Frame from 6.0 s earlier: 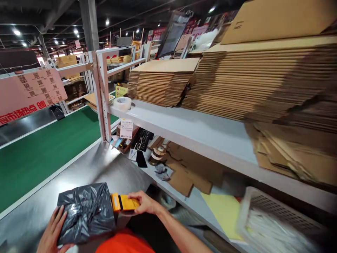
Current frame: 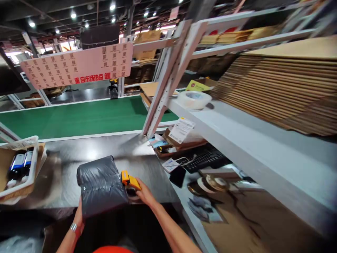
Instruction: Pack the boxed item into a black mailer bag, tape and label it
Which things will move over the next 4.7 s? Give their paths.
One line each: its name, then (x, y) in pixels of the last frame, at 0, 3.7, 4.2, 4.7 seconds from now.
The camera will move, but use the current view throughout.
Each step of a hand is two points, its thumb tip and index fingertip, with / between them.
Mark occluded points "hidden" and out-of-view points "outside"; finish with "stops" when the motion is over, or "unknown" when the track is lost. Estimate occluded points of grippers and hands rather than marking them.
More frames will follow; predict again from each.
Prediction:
black mailer bag package: (102, 186) hidden (97, 172) (97, 172)
orange tape dispenser with tape roll: (131, 184) (74, 225) (105, 235) (107, 200)
right hand: (137, 194)/(131, 180) (74, 224)/(78, 213) outside/(109, 226) (119, 203)/(107, 182)

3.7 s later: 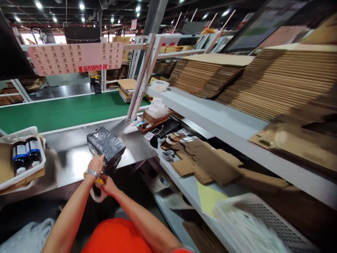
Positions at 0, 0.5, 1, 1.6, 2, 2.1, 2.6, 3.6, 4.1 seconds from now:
black mailer bag package: hidden (107, 146) (107, 146) (108, 149) (108, 151) (108, 151) (105, 144) (93, 140) (94, 149)
orange tape dispenser with tape roll: (97, 187) (130, 172) (126, 153) (123, 139) (120, 143) (120, 143) (114, 136) (119, 166) (113, 151)
right hand: (98, 185)/(98, 178) (136, 181)/(131, 167) (134, 153)/(123, 142) (129, 141)/(123, 138) (123, 146)/(119, 142) (123, 146)/(119, 143) (119, 138)/(111, 134) (121, 169)/(116, 162) (115, 152)/(112, 149)

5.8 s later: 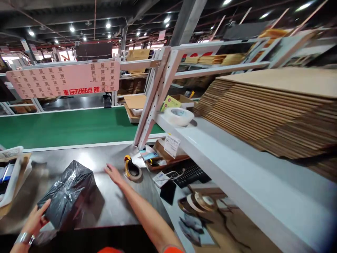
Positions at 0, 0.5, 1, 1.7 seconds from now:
black mailer bag package: (69, 195) (87, 198) (94, 191) (94, 191)
white shipping label: (172, 145) (172, 145) (172, 145) (157, 153)
left hand: (54, 197)/(47, 205) (66, 200)/(65, 201) (98, 194)/(91, 181) (99, 193)/(95, 181)
right hand: (103, 169)/(104, 165) (111, 201)/(108, 189) (154, 178)/(159, 174) (158, 156)/(156, 160)

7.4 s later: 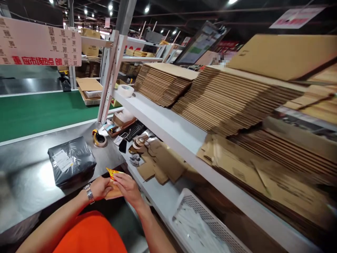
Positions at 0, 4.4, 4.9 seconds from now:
yellow and red fragile sticker: (114, 174) hidden (84, 152)
right hand: (116, 182)/(111, 177) (199, 247)/(196, 250) unknown

